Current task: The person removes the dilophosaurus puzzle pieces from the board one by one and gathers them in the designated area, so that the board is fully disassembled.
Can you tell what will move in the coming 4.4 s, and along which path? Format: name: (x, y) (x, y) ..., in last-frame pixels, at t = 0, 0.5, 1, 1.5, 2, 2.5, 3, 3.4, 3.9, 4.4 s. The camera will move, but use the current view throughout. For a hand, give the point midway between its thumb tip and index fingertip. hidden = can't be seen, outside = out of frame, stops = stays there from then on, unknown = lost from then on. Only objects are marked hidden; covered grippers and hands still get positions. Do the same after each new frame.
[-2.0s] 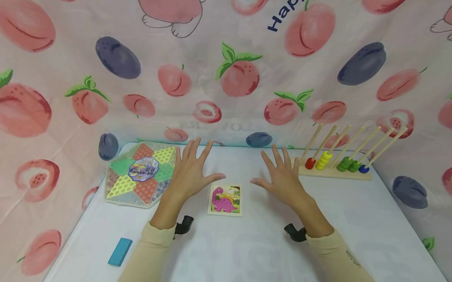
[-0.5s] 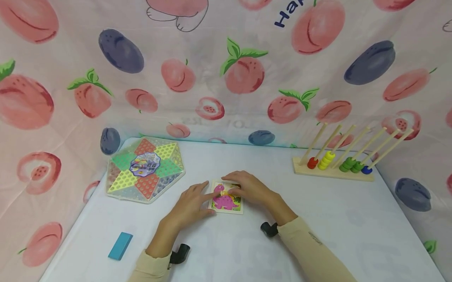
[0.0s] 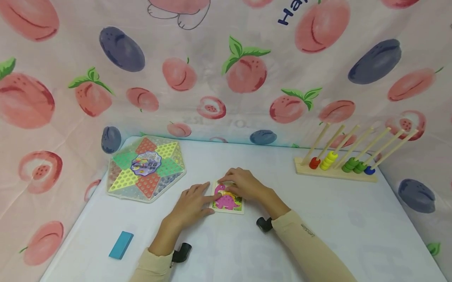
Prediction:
puzzle piece with pink dinosaur head: (220, 187) (220, 187) (220, 187) (220, 187) (220, 187) (220, 186) (221, 185) (232, 179) (249, 177) (257, 179)
right hand: (223, 187) (222, 185) (222, 184) (222, 183) (222, 183) (220, 185) (221, 185) (231, 177) (249, 174) (258, 179)

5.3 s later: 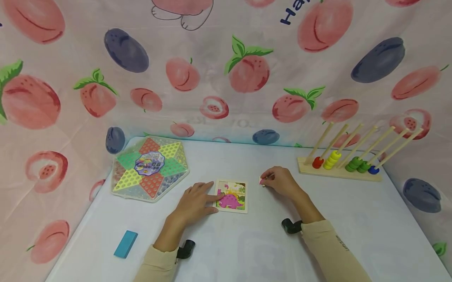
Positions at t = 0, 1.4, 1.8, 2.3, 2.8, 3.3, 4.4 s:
right hand: (262, 181) (258, 178) (240, 179) (228, 187) stops

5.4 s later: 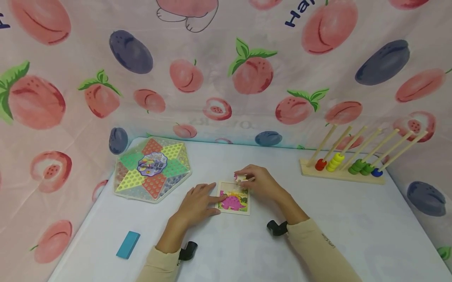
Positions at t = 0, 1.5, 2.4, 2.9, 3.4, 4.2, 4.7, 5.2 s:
mostly cream puzzle piece with pink tab: (241, 179) (282, 184) stops
right hand: (238, 179) (282, 184) (281, 185) (281, 185) (282, 186) (281, 187) (257, 179) (240, 192)

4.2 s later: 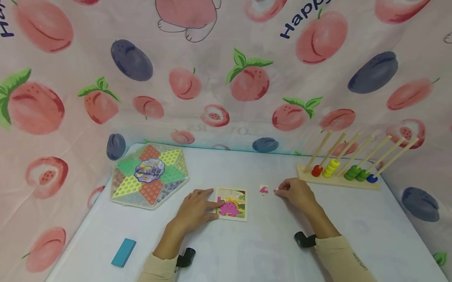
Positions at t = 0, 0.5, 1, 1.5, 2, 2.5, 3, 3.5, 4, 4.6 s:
puzzle piece with dark green foliage: (241, 194) (241, 194) (241, 194) (241, 194) (241, 194) (241, 194) (241, 194) (241, 193) (242, 192) (273, 179)
right hand: (279, 192) (254, 185) (238, 197) (238, 200) (238, 200) (238, 199) (238, 199) (238, 198) (238, 195) (273, 181)

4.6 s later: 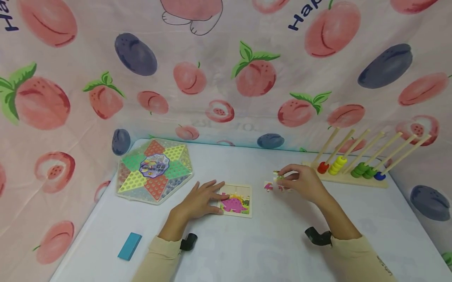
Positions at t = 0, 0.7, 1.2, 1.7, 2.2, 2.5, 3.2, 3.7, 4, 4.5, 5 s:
puzzle piece with dark green foliage: (278, 176) (304, 186) stops
right hand: (278, 178) (303, 186) (305, 191) (305, 192) (306, 193) (306, 193) (305, 192) (296, 184) (278, 180) (252, 183) (233, 197)

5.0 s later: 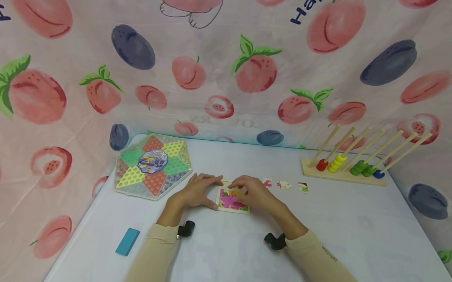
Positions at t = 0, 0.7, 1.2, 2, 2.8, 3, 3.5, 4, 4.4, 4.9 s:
puzzle piece with pink dinosaur neck: (225, 195) (225, 195) (224, 194) (226, 192) (266, 180) (269, 183) (265, 197) stops
right hand: (232, 194) (227, 196) (228, 197) (229, 196) (266, 182) (272, 185) (267, 197) stops

